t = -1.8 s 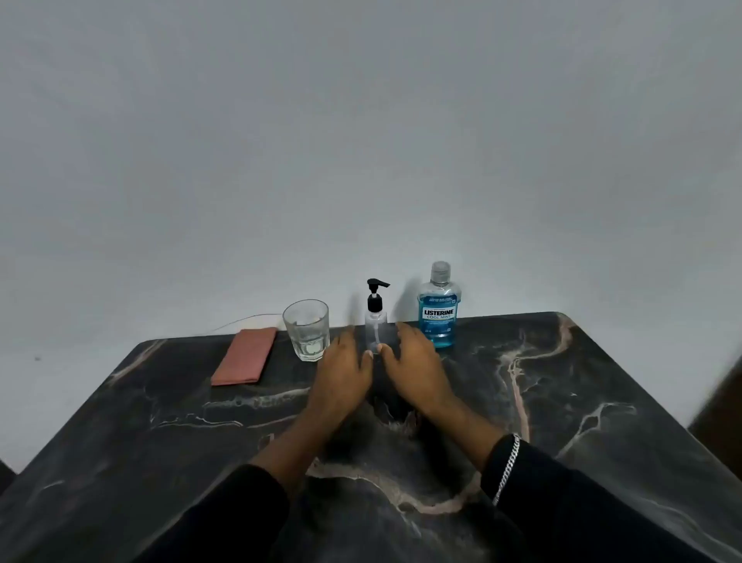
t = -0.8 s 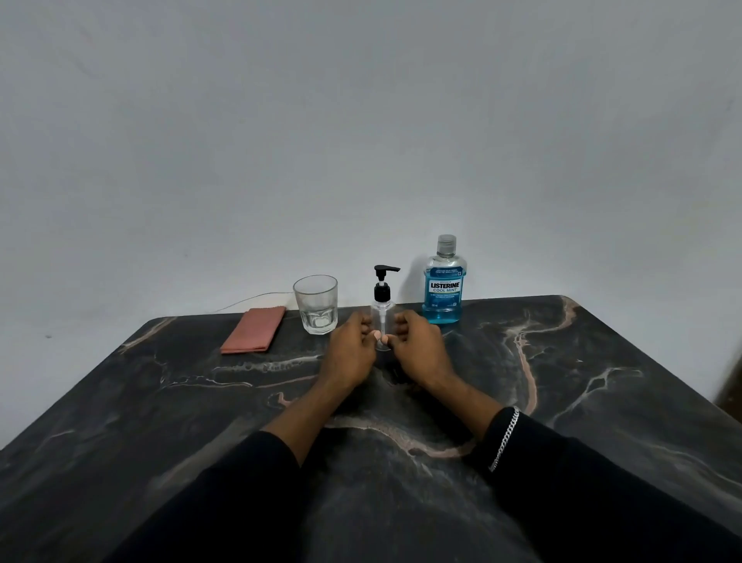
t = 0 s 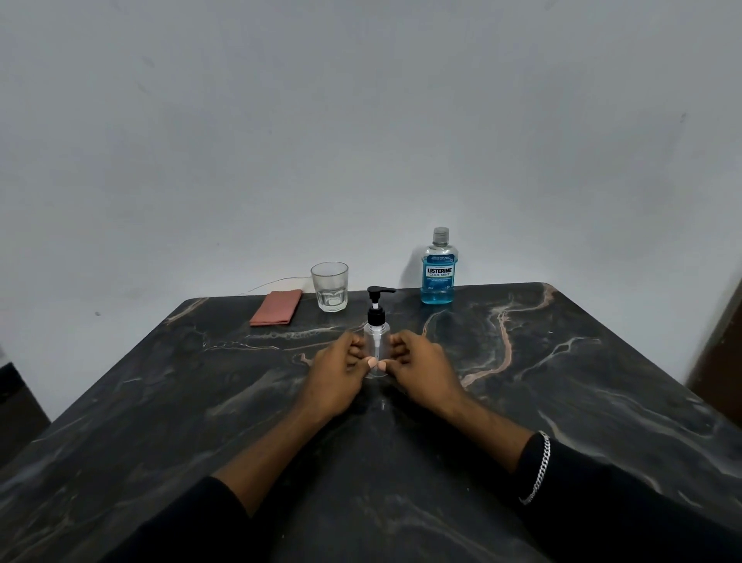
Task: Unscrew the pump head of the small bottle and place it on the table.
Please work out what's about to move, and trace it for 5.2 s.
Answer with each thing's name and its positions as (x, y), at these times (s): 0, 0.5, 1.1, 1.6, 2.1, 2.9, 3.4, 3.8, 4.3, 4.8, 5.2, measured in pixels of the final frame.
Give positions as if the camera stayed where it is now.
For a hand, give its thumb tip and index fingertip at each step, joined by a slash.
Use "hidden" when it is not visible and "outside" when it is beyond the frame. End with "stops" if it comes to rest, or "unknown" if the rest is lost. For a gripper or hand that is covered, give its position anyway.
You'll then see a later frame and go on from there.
small clear plastic bottle: (376, 346) (377, 374) (378, 385) (376, 386) (371, 389) (372, 390) (372, 389) (371, 388) (370, 389) stops
black pump head with white tube: (376, 311) (375, 336) (377, 346) (378, 346) (376, 344) (374, 347) (374, 346) (373, 345) (371, 344) (372, 345) (370, 338)
left hand: (372, 360)/(369, 347) (372, 390)/(365, 374) (379, 409)/(371, 384) (394, 401)/(382, 376) (393, 401)/(374, 393) (389, 401)/(377, 385) (391, 400)/(377, 383) (392, 401)/(381, 378) (391, 401)/(379, 377) (391, 402)/(379, 377) (382, 407)/(374, 377)
right hand: (379, 364)/(386, 345) (384, 393)/(387, 371) (384, 407)/(387, 384) (375, 363)/(390, 334) (357, 358)/(370, 347) (361, 364)/(360, 335) (371, 360)/(364, 337) (372, 355)/(365, 334) (372, 358)/(366, 333) (371, 358)/(366, 330) (357, 359)/(373, 331)

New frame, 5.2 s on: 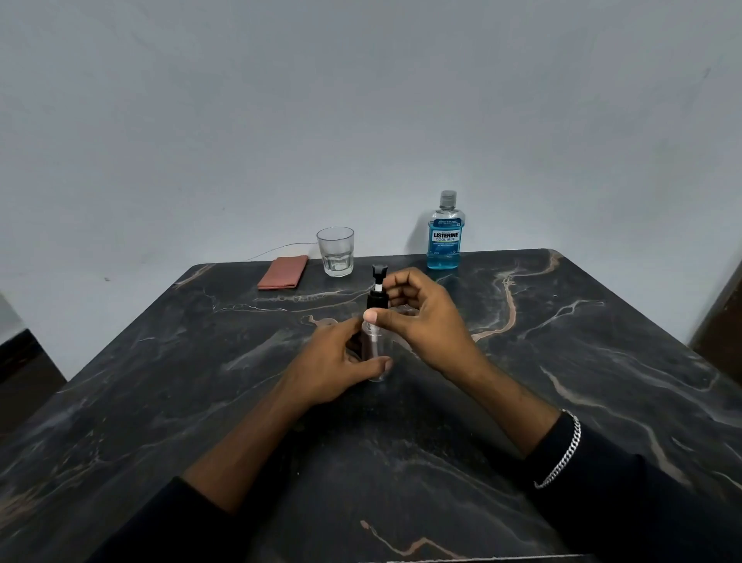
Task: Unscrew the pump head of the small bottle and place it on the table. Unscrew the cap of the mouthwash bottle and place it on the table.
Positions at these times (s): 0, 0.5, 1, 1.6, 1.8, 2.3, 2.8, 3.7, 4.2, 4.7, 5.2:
small clear plastic bottle: (374, 347) (353, 347) (336, 343) stops
black pump head with white tube: (378, 295) (391, 229) (371, 305) (374, 321) (371, 324) (361, 328) stops
blue Listerine mouthwash bottle: (445, 237) (445, 237) (445, 237) (445, 237) (445, 237) (445, 237) (445, 237) (447, 236) (452, 244) (460, 278) (451, 313)
translucent mouthwash cap: (448, 199) (448, 199) (448, 199) (448, 199) (448, 199) (448, 199) (448, 199) (449, 198) (455, 205) (463, 229) (453, 256)
left hand: (390, 360)/(382, 334) (366, 369)/(366, 336) (349, 369)/(345, 339) (347, 367)/(347, 322) (353, 368)/(345, 320) (350, 340)/(324, 278) (433, 301)/(404, 230) (442, 251)/(427, 236) (443, 260)/(433, 251) (448, 292)/(437, 285) (441, 328)/(427, 317)
right hand: (366, 313)/(381, 288) (384, 243)/(397, 225) (366, 314)/(376, 316) (360, 330)/(381, 334) (359, 329)/(380, 333) (370, 317)/(393, 295) (434, 284)/(460, 248) (453, 260)/(467, 239) (457, 267)/(462, 254) (467, 302)/(471, 288) (461, 335)/(462, 319)

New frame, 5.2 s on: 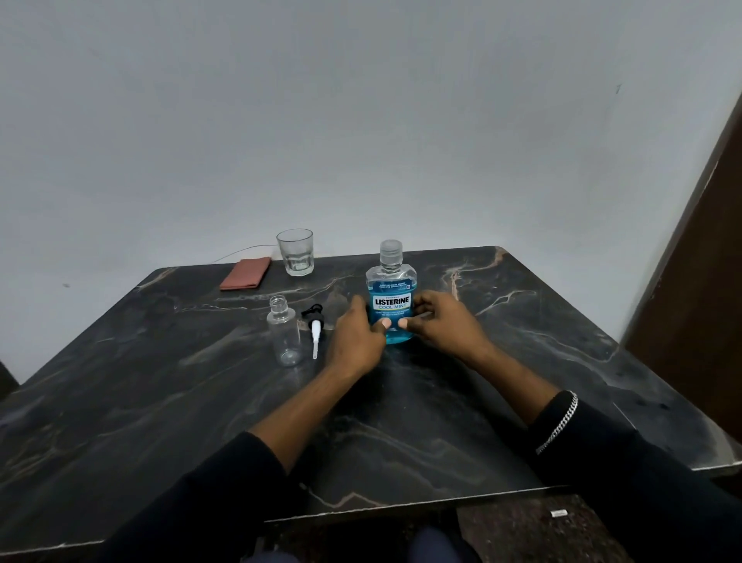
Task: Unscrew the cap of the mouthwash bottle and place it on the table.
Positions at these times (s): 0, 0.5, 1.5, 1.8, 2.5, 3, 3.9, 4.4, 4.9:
right hand: (401, 323)/(403, 309) (404, 325)/(395, 311) (361, 262)/(378, 257) (367, 262)/(370, 259) (366, 261)/(373, 257) (359, 259)/(392, 258) (363, 251)/(397, 259) (364, 254)/(393, 250) (359, 253)/(392, 257)

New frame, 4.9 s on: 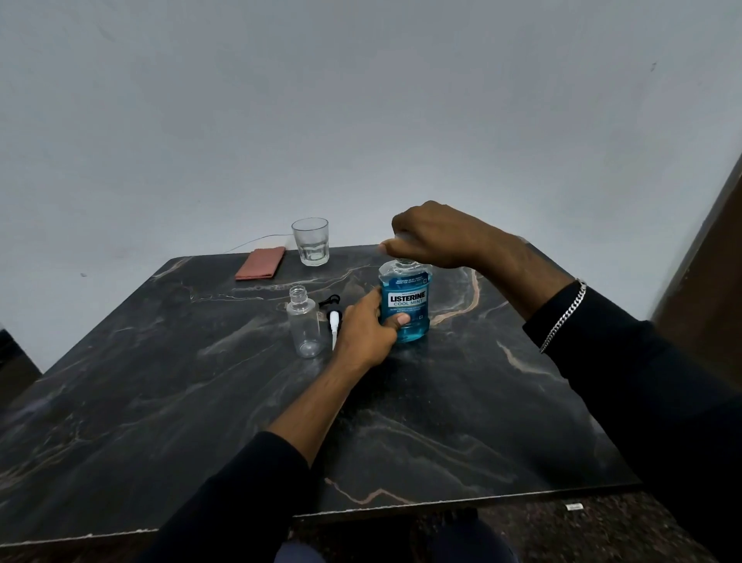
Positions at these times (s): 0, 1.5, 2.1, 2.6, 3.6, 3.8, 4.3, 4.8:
translucent mouthwash cap: (403, 238) hidden hidden hidden (405, 241) (406, 245) (407, 225) (430, 218)
left hand: (406, 315)/(397, 291) (404, 317)/(396, 293) (445, 291)/(390, 266) (437, 295)/(390, 266) (430, 301)/(392, 273) (429, 301)/(391, 271) (424, 298)/(389, 267) (414, 298)/(387, 265)
right hand: (382, 241)/(415, 246) (366, 240)/(410, 236) (397, 233)/(412, 240) (387, 230)/(418, 238) (423, 244)/(382, 238) (385, 239)/(387, 233) (401, 233)/(399, 228) (432, 217)/(417, 213)

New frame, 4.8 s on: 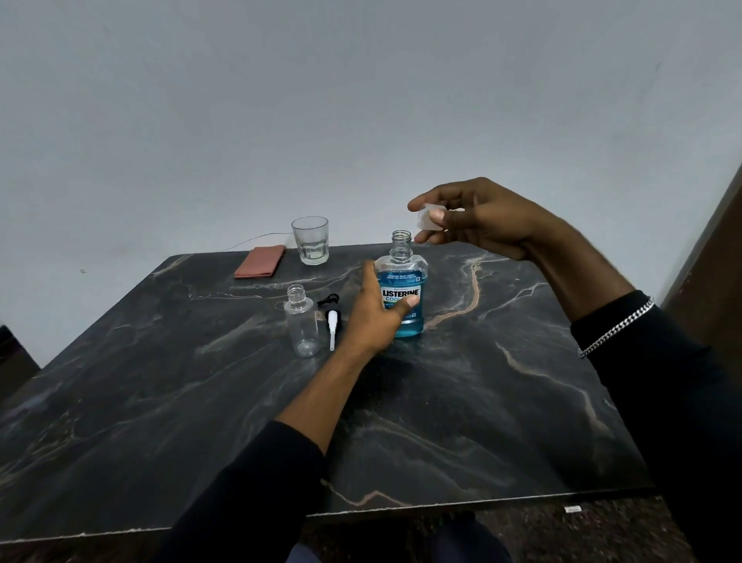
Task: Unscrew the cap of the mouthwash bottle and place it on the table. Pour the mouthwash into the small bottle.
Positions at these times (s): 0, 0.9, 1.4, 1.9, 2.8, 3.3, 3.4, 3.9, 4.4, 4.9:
small clear plastic bottle: (301, 322) (301, 322) (301, 322) (301, 322) (301, 322) (299, 322) (303, 318) (342, 346) (348, 355) (348, 356)
blue Listerine mouthwash bottle: (401, 294) (400, 293) (401, 291) (401, 291) (401, 291) (402, 292) (403, 293) (401, 302) (399, 314) (405, 300)
translucent mouthwash cap: (430, 217) (427, 275) (435, 316) (465, 319) hidden hidden hidden hidden hidden (459, 329)
left hand: (413, 298)/(387, 265) (404, 305)/(362, 246) (403, 352)/(401, 318) (452, 360)/(448, 318) (312, 312)/(258, 293) (321, 331)/(305, 312) (323, 329)/(309, 310) (359, 366)/(343, 337) (365, 373)/(350, 346) (366, 372)/(352, 343)
right hand: (432, 216)/(416, 213) (427, 283)/(423, 258) (433, 323)/(435, 305) (460, 325)/(465, 313) (399, 298)/(434, 259) (394, 303)/(402, 277) (396, 304)/(402, 278) (400, 315)/(396, 287) (402, 328)/(397, 305) (416, 312)/(408, 288)

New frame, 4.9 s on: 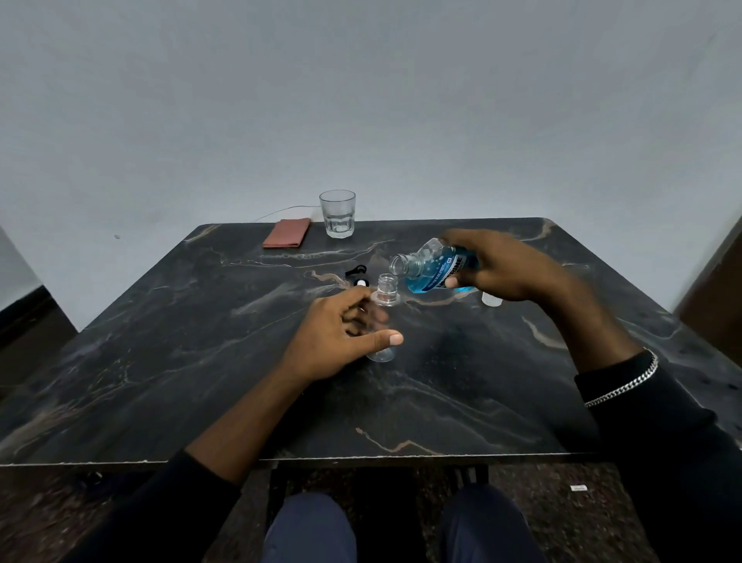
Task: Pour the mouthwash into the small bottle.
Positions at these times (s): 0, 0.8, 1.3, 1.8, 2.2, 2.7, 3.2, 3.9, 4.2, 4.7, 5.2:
right hand: (448, 281)/(442, 257) (449, 271)/(438, 246) (451, 267)/(437, 235) stops

